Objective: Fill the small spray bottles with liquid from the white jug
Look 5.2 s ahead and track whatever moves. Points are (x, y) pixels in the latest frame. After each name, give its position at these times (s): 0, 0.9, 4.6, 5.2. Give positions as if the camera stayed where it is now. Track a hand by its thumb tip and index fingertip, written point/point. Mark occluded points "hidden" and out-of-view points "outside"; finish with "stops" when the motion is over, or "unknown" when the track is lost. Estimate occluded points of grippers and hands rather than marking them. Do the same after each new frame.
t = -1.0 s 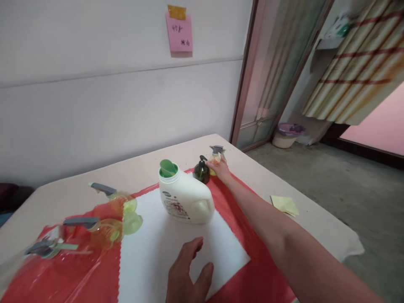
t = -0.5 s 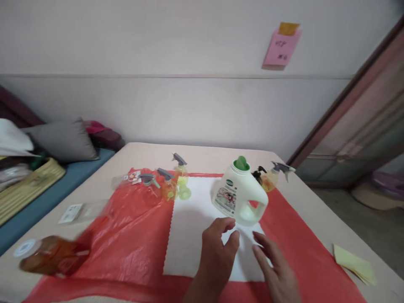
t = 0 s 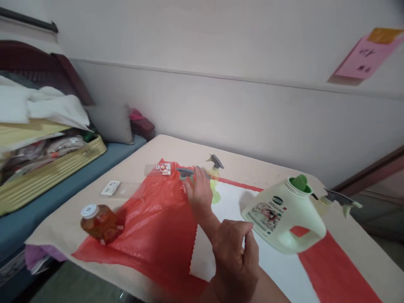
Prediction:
white jug with green spout: (283, 218) (283, 218) (300, 218) (352, 270)
pink spray bottle body: (188, 190) (257, 235) (243, 231) (242, 235)
gray and mint spray head: (186, 173) (304, 227) (195, 214) (195, 214)
left hand: (242, 231)/(257, 224) (274, 249)/(257, 216) (254, 241)/(239, 214) (309, 263)/(285, 242)
right hand: (194, 199)/(190, 192) (346, 241)/(314, 234) (314, 217)/(300, 205) (311, 241)/(327, 258)

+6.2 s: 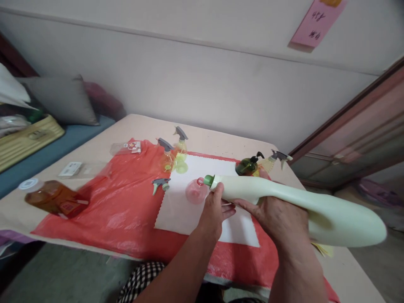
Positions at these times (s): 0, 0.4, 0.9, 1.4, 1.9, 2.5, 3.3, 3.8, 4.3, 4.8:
white jug with green spout: (290, 206) (295, 207) (296, 206) (297, 206) (296, 205) (298, 205) stops
right hand: (237, 196)/(263, 171) (236, 194)/(262, 168) (237, 191)/(260, 168) (234, 194)/(258, 181) stops

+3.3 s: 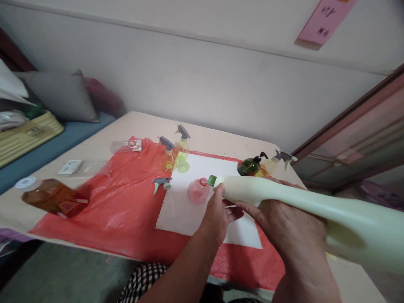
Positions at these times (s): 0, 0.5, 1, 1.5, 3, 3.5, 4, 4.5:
white jug with green spout: (309, 210) (310, 211) (310, 210) (310, 210) (311, 211) (311, 211) (307, 210) (268, 190)
left hand: (222, 184)/(233, 187) (222, 184)/(233, 187) (223, 184)/(234, 187) (222, 183)/(234, 188) (222, 184)/(233, 188) (223, 184)/(234, 187) (223, 185)/(232, 190) (237, 191)/(228, 180)
right hand: (239, 197)/(261, 179) (236, 198)/(263, 179) (237, 199)/(263, 179) (238, 199)/(262, 180) (238, 199)/(261, 178) (238, 199)/(262, 178) (241, 198)/(267, 192) (257, 191)/(262, 186)

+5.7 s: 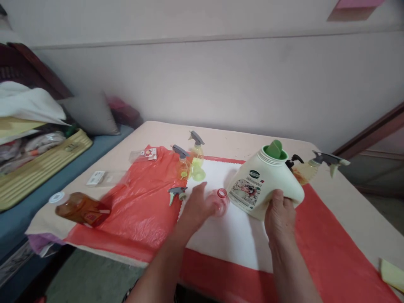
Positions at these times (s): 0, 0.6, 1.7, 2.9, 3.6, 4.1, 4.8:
white jug with green spout: (263, 182) (263, 185) (272, 179) stops
pink spray bottle body: (218, 202) (217, 202) (221, 201) (234, 212) (236, 218) (235, 215) (239, 229)
gray and mint spray head: (177, 194) (188, 181) (288, 200) (274, 210) (263, 206) (259, 197) (247, 179)
left hand: (206, 200)/(202, 185) (188, 187)/(191, 183) (227, 207)/(223, 189) (225, 218)/(232, 196) (236, 231)/(232, 198) (240, 229)/(231, 196) (253, 231)/(227, 181)
right hand: (274, 187)/(269, 189) (283, 193)/(275, 190) (260, 198)/(259, 191) (248, 220)/(246, 202) (238, 210)/(243, 195) (252, 204)/(242, 193) (255, 214)/(247, 189)

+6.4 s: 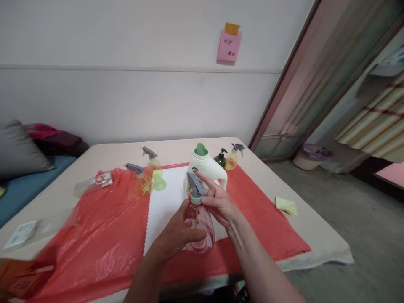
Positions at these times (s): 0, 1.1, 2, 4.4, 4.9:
pink spray bottle body: (199, 227) (209, 205) (232, 169) stops
gray and mint spray head: (196, 187) (224, 172) (238, 156) stops
pale yellow spray bottle body: (145, 183) (145, 183) (145, 183) (145, 183) (154, 188)
left hand: (207, 232)/(204, 197) (216, 211)/(191, 186) (198, 197)/(184, 187) (147, 188)/(137, 183) unknown
right hand: (201, 200)/(196, 174) (219, 185)/(231, 166) (232, 163)/(241, 160) (205, 188)/(206, 184) (205, 187)/(206, 183)

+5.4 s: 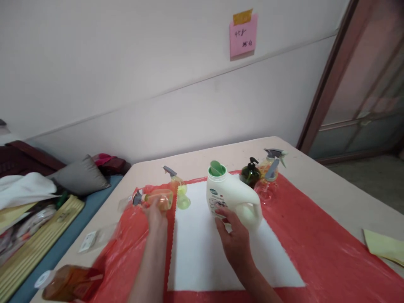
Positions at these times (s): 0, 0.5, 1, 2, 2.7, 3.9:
pale yellow spray bottle body: (174, 226) (187, 259) (159, 265) (169, 256) (190, 233) (193, 226)
gray and peach spray head: (154, 204) (154, 223) (124, 239) (121, 230) (176, 220) (176, 222)
right hand: (218, 216)/(217, 209) (210, 220)/(195, 221) (184, 242)/(184, 237) (189, 267)/(193, 223) (197, 247)/(207, 215) (229, 201)/(234, 194)

